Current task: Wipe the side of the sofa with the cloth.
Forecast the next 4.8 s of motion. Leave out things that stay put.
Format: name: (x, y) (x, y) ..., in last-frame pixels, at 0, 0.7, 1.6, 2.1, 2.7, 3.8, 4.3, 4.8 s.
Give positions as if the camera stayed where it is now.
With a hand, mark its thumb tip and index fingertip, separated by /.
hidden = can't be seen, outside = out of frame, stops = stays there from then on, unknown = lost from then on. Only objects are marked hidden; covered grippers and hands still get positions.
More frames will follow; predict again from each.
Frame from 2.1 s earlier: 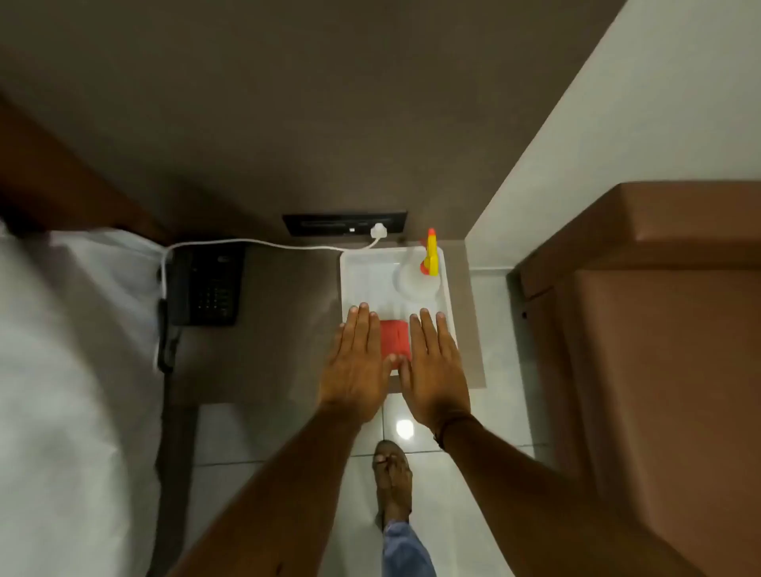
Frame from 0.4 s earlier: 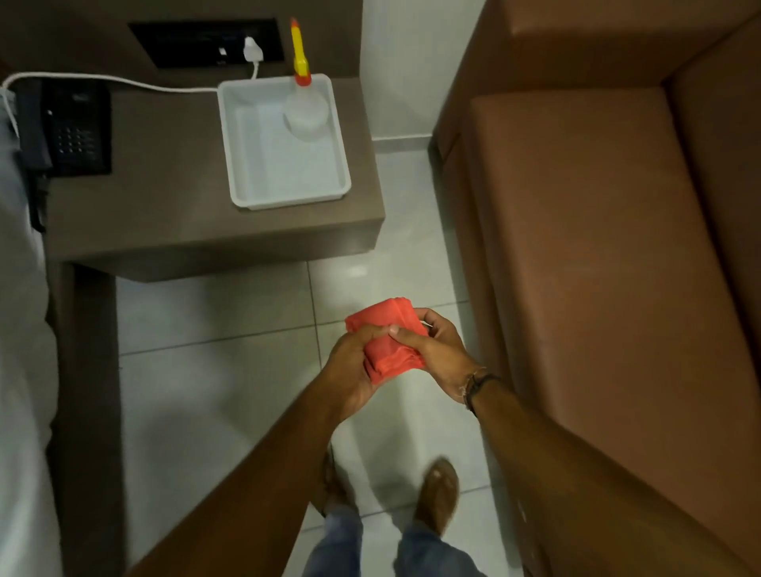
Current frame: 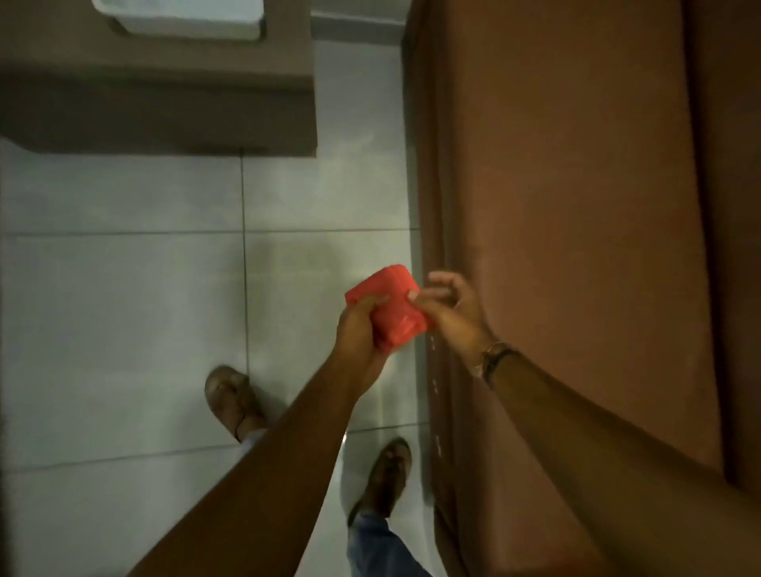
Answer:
red folded cloth: (389, 307) (417, 284) (431, 319) (430, 297) (432, 361) (426, 294) (435, 347) (430, 382)
left hand: (393, 307)/(398, 291) (428, 277)/(415, 273) (439, 321)/(430, 308) (437, 290)/(431, 281) (440, 356)/(432, 345) (436, 284)/(428, 278) (443, 345)/(434, 332) (438, 385)/(431, 374)
right hand: (422, 297)/(435, 282) (501, 298)/(516, 257) (483, 290)/(504, 251) (484, 288)/(506, 250) (482, 289)/(502, 251) (482, 290)/(501, 251) (479, 326)/(500, 288) (474, 351)/(497, 313)

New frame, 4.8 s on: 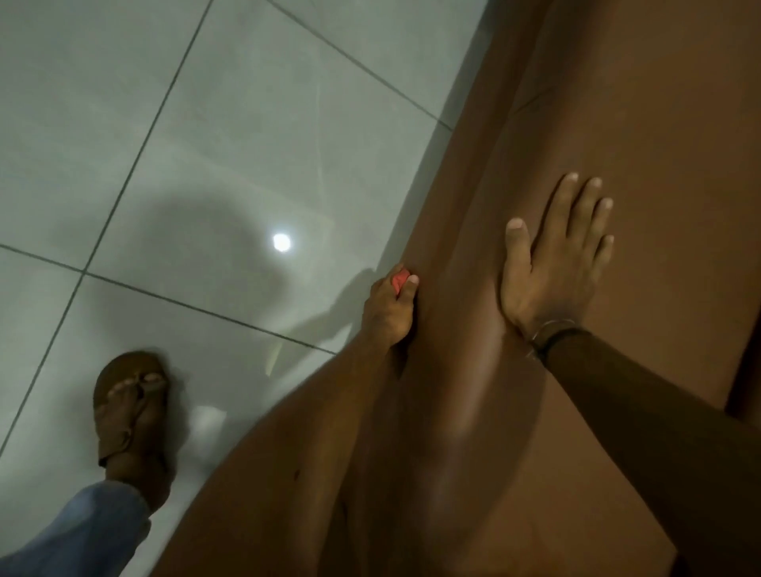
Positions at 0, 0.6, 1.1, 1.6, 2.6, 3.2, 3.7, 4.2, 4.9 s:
red folded cloth: (400, 281) (351, 381) (337, 425) (349, 402) (394, 292) (422, 229) (454, 153) (483, 88) (470, 118)
left hand: (412, 285)/(401, 277) (369, 373)/(367, 361) (350, 416)/(349, 400) (358, 402)/(355, 385) (407, 288)/(409, 288) (440, 223)/(436, 233) (477, 144)/(474, 157) (500, 86)/(489, 103) (493, 105)/(486, 125)
right hand: (522, 221)/(582, 178) (522, 220)/(585, 178) (507, 239)/(573, 193) (455, 345)/(519, 296) (456, 344)/(519, 297) (462, 342)/(510, 301) (532, 185)/(587, 137) (521, 195)/(575, 146) (518, 198)/(570, 150)

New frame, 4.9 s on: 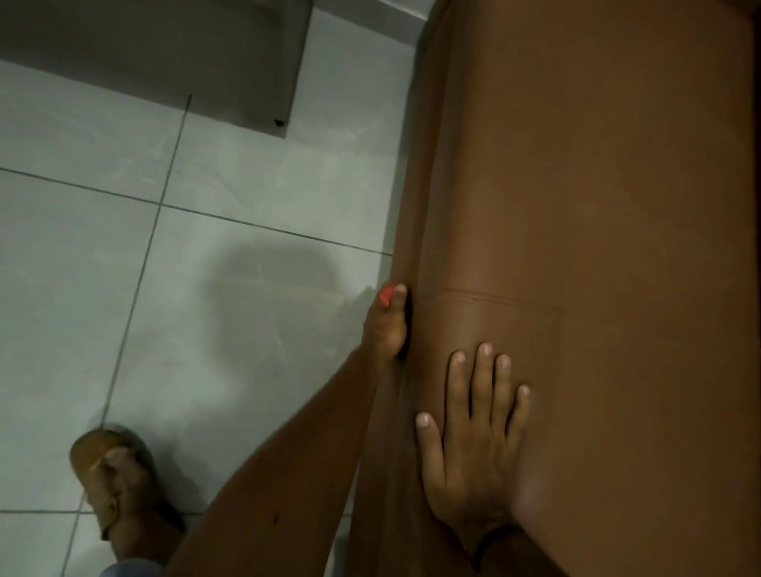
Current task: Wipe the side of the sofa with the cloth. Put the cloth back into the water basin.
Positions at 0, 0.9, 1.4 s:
red folded cloth: (386, 296) hidden outside

